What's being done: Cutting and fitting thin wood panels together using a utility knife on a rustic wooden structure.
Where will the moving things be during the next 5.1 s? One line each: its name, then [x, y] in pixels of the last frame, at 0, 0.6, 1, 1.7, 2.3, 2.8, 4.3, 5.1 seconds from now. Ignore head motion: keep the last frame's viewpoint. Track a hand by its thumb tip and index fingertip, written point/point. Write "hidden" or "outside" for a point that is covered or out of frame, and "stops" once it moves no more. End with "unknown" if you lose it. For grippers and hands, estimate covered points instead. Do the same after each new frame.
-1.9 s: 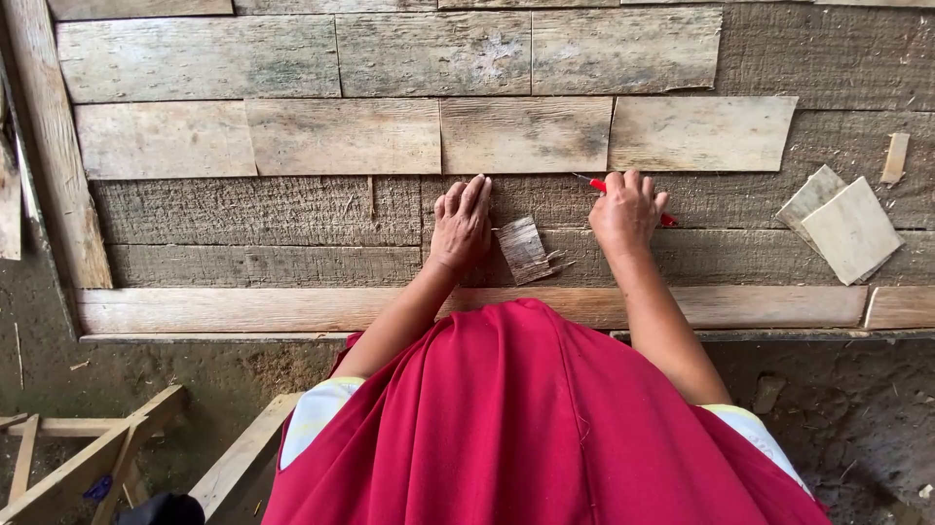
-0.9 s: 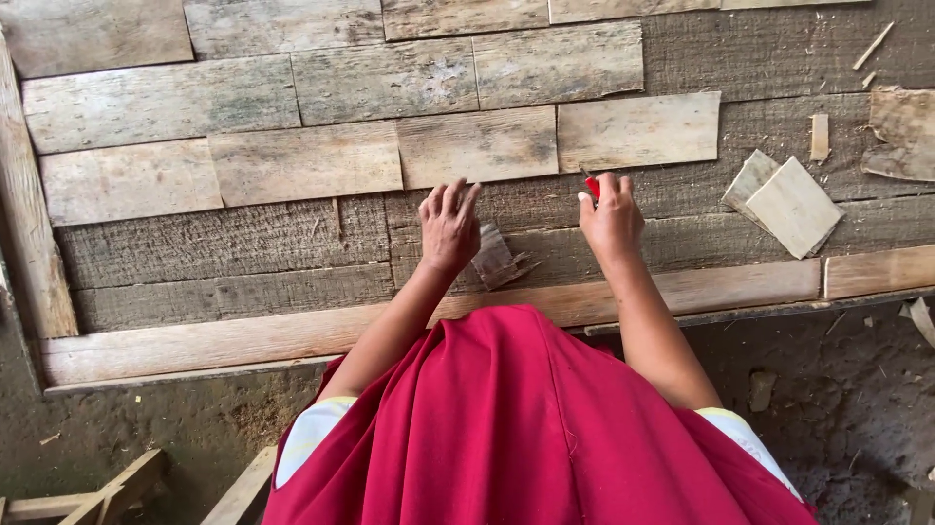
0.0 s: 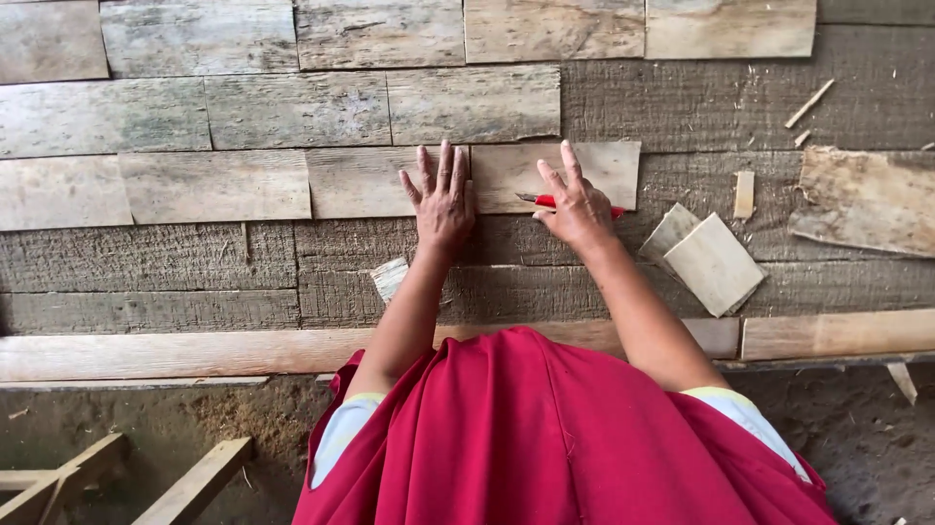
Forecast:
red utility knife: [570, 206] [574, 202] [575, 202] [591, 198] [596, 186] [635, 209] [563, 191] [637, 190]
pale rectangular wood panel: [555, 176] [560, 177] [559, 176] [562, 170] [559, 173] [587, 180] [560, 176] [564, 176]
left hand: [468, 184]/[460, 149] [479, 186]/[477, 151] [481, 187]/[479, 151] [480, 187]/[480, 151] [464, 188]/[470, 149] [466, 188]/[469, 149] [476, 190]/[471, 152] [482, 190]/[478, 152]
right hand: [541, 216]/[541, 166] [539, 211]/[542, 166] [540, 210]/[543, 165] [569, 192]/[583, 154] [583, 193]/[581, 131] [613, 207]/[611, 198] [546, 211]/[519, 156] [610, 194]/[646, 170]

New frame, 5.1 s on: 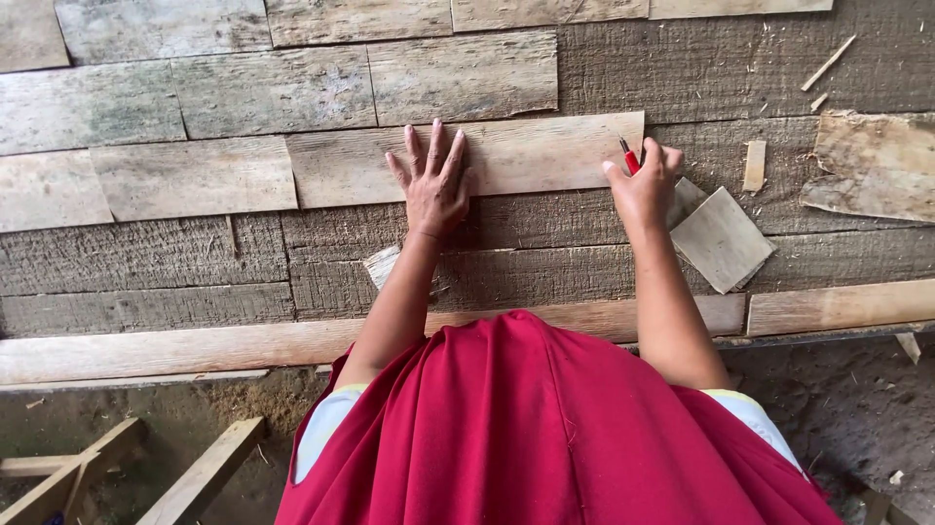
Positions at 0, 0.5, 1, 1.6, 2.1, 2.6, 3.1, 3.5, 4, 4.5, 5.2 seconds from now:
red utility knife: [634, 166] [630, 168] [633, 168] [656, 194] [558, 241] [609, 298] [666, 303] [738, 261] [732, 226] [539, 272] [529, 279]
stack of square wood offcuts: [719, 238] [719, 238] [719, 238] [719, 238] [719, 238] [719, 238] [719, 238] [703, 239] [682, 237] [472, 261] [469, 262]
small splintered wood scrap: [383, 267] [383, 267] [383, 267] [383, 267] [383, 267] [383, 267] [383, 267] [383, 267] [383, 267] [383, 267] [402, 280]
left hand: [471, 173]/[464, 132] [472, 170]/[465, 132] [471, 171]/[466, 131] [469, 170]/[465, 131] [513, 265]/[504, 229] [518, 268]/[504, 231] [562, 268]/[565, 235] [671, 241]/[668, 197] [625, 236]/[618, 198] [409, 283]/[363, 267] [396, 287]/[370, 267]
right hand: [606, 171]/[644, 144] [607, 170]/[638, 145] [609, 170]/[640, 142] [634, 200]/[655, 177] [552, 252]/[557, 226] [590, 294]/[594, 281] [657, 304]/[666, 286] [716, 263]/[743, 227] [714, 246]/[717, 220] [498, 277]/[500, 252] [491, 285]/[498, 258]

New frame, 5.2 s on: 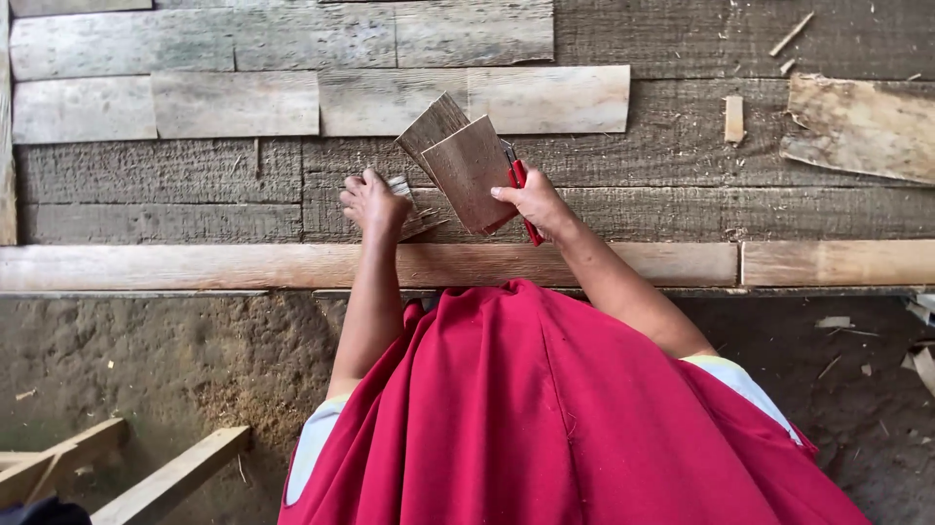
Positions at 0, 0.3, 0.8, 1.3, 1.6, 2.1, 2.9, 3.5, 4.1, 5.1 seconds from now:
red utility knife: [523, 194] [517, 205] [488, 200] [608, 192] [724, 140] [768, 115] [802, 68] [753, 97] [826, 139] outside
stack of square wood offcuts: [467, 169] [461, 181] [429, 173] [568, 147] [661, 139] [693, 145] [751, 95] [731, 103] [811, 114] outside
left hand: [398, 208]/[377, 186] [406, 211]/[381, 183] [413, 172]/[414, 164] [568, 162]/[544, 139] [648, 152]/[624, 132] [669, 151]/[647, 148] [741, 108]/[713, 104] [706, 107]/[691, 109] [795, 117]/[760, 109] outside
right hand: [487, 197]/[495, 174] [480, 206]/[490, 187] [444, 198]/[457, 178] [575, 179]/[592, 174] [703, 137]/[722, 133] [747, 114]/[745, 125] [787, 65]/[780, 52] [738, 106]/[743, 93] [809, 133]/[827, 112] outside

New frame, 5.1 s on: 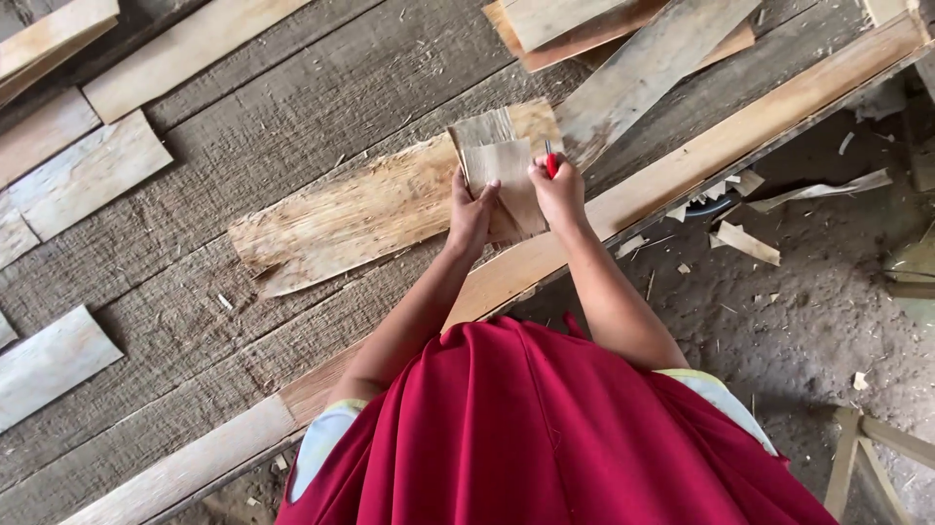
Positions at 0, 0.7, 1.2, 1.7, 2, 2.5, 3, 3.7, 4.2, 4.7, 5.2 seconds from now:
red utility knife: [552, 166] [619, 158] [638, 123] [421, 189] [365, 223] [289, 268] [202, 293] [277, 271] [294, 293] [261, 274] [256, 262]
stack of square wood offcuts: [500, 179] [520, 147] [513, 164] stops
long grey wood strip with split end: [650, 70] [660, 55] [597, 66] [335, 154] [139, 278] [139, 285] [60, 340] [154, 364] [165, 355] [164, 350] [166, 346]
wide tan mottled wood sheet: [392, 201] [392, 201] [392, 201] [392, 201] [401, 197] [455, 181] stops
left hand: [502, 178]/[468, 159] [521, 190]/[504, 143] [490, 144]/[486, 122] [330, 212]/[326, 191] [187, 311]/[170, 295] [226, 327]/[221, 308] [132, 355]/[150, 332] [225, 337]/[236, 343] [264, 299]/[230, 271] [281, 300]/[239, 265] [279, 295]/[243, 263]
right hand: [529, 167]/[535, 168] [604, 138]/[619, 140] [614, 106]/[622, 98] [390, 161]/[400, 179] [271, 282]/[269, 275] [277, 270]/[277, 249] [196, 319]/[161, 274] [257, 280]/[258, 252] [274, 295]/[282, 274] [253, 290]/[265, 263] [258, 282]/[262, 252]

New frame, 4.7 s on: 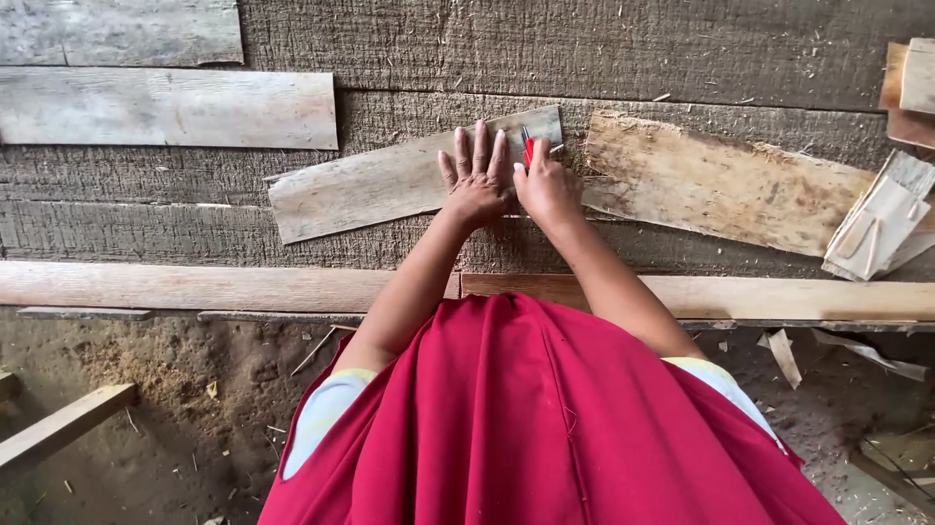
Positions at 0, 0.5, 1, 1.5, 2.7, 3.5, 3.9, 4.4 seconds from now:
red utility knife: [530, 157] [524, 141] [529, 168] [532, 194] [523, 137] [530, 186] [537, 212] [521, 138]
right hand: [515, 169]/[537, 148] [515, 162]/[533, 134] [521, 191]/[535, 171] [531, 215]/[542, 197] [519, 160]/[530, 139] [528, 207]/[537, 188] [541, 235]/[544, 214] [515, 152]/[527, 139]

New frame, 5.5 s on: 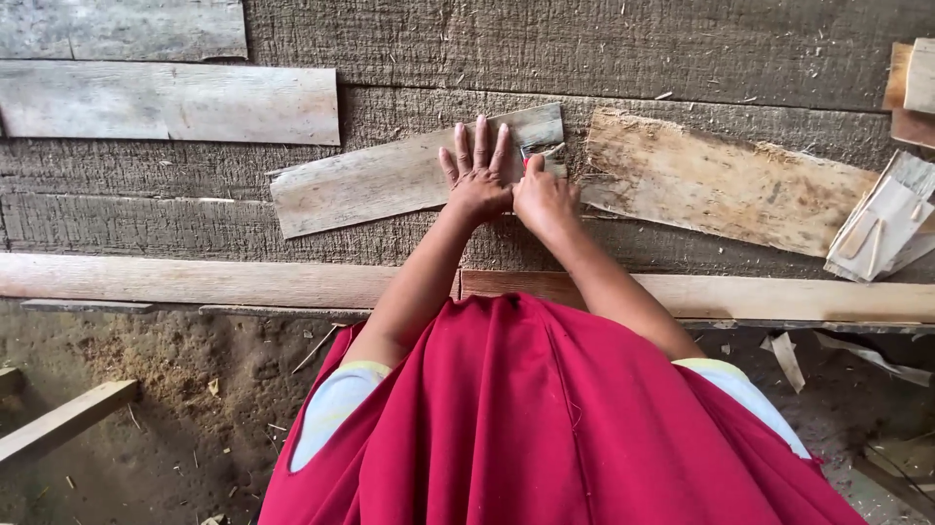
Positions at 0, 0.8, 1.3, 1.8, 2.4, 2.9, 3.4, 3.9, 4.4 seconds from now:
red utility knife: [527, 163] [570, 207] [650, 221] [650, 221] [650, 221] [650, 221] [650, 221] [647, 198] [521, 168]
long grey wood strip with split end: [418, 172] [420, 170] [429, 184] [422, 202] [410, 216] [404, 213] [395, 206] [409, 199] [406, 205]
left hand: [527, 184]/[507, 126] [516, 191]/[496, 117] [521, 144]/[514, 136] [520, 158]/[516, 150] [503, 160]/[502, 154] [513, 145]/[511, 137] [502, 143]/[496, 132] [507, 174]/[479, 123] [510, 183]/[487, 128]
right hand: [523, 181]/[537, 166] [556, 211]/[568, 208] [557, 130]/[563, 134] [542, 155]/[557, 158] [548, 170]/[559, 163] [539, 201]/[541, 195] [555, 189]/[569, 183] [626, 192]/[646, 178] [530, 159]/[533, 144]

